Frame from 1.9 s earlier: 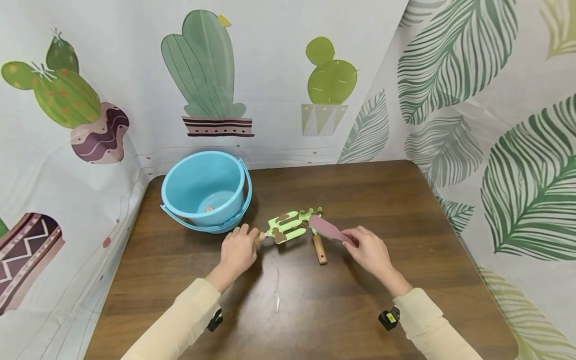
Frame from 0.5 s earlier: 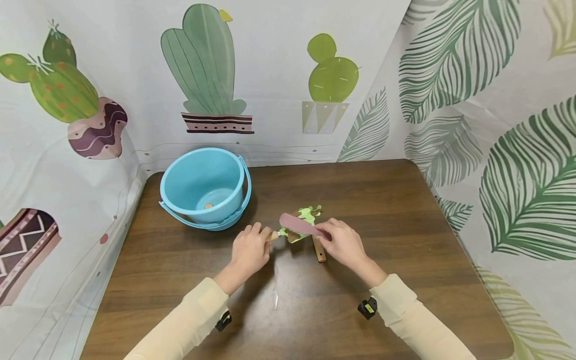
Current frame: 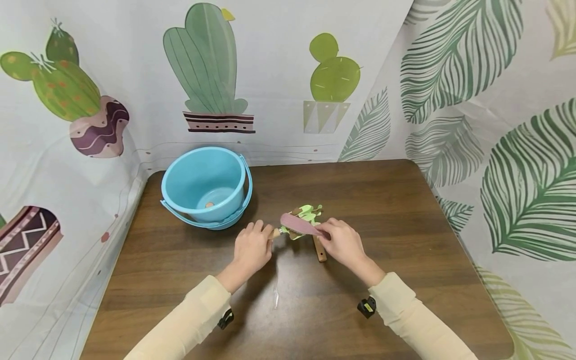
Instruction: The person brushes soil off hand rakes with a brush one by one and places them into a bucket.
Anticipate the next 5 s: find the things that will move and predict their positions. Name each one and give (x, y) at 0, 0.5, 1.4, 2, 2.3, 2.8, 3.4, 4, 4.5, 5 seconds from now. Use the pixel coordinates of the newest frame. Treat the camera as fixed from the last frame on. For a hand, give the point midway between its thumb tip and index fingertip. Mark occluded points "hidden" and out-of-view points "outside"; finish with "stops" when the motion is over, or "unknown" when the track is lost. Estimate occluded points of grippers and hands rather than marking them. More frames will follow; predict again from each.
green three-pronged hand rake with wooden handle: (287, 230) (287, 227) (286, 223) (287, 226) (287, 225) (283, 219) (287, 224) (285, 220) stops

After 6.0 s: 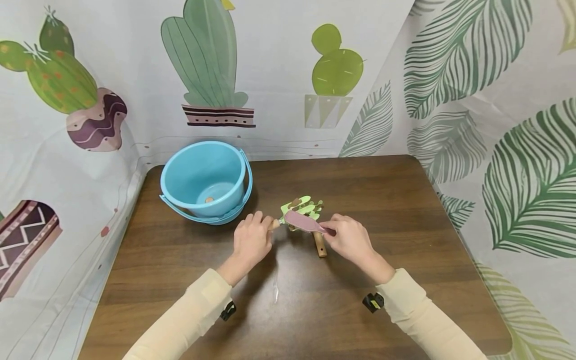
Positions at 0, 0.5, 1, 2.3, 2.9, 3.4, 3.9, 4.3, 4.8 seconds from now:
green three-pronged hand rake with wooden handle: (285, 218) (284, 214) (284, 213) (282, 213) (278, 210) (279, 211) (282, 218) (286, 225) (290, 231)

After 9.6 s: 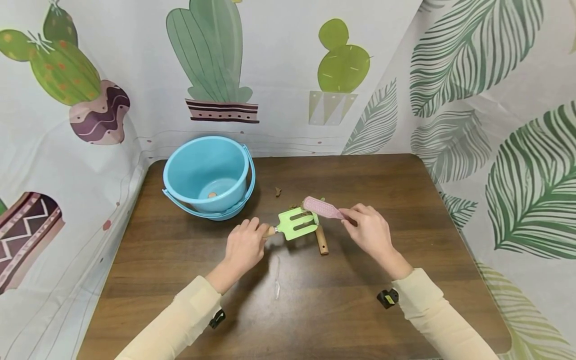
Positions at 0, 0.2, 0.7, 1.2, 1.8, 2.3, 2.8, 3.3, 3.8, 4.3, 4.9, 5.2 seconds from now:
pink brush: (327, 210) (319, 213) (317, 216) (326, 214) (322, 212) (304, 220) (316, 213) (325, 210) (328, 210) (317, 216) (322, 209) (325, 207)
right hand: (344, 217) (337, 220) (334, 222) (344, 220) (339, 218) (322, 224) (334, 219) (341, 216) (344, 216) (334, 221) (339, 216) (341, 214)

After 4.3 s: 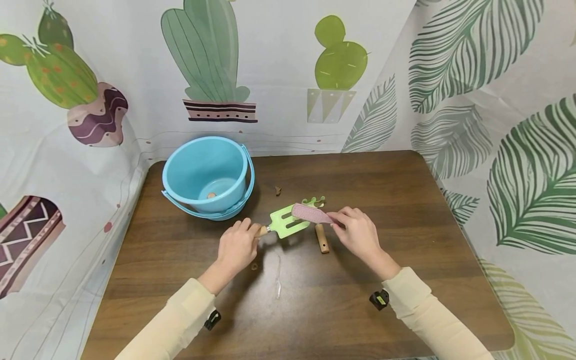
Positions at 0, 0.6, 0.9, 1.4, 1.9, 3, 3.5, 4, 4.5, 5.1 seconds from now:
green three-pronged hand rake with wooden handle: (277, 225) (278, 224) (278, 223) (280, 221) (281, 214) (285, 216) (287, 222) stops
pink brush: (316, 215) (321, 208) (324, 206) (327, 204) (325, 205) (311, 207) (304, 213) (312, 212) (321, 209) (315, 209)
left hand: (258, 234) (264, 237) (266, 237) (271, 239) (276, 236) (283, 238) (283, 243) (282, 245) stops
right hand: (333, 220) (338, 214) (340, 213) (344, 212) (342, 213) (329, 214) (322, 217) (328, 217) (338, 214) (332, 215)

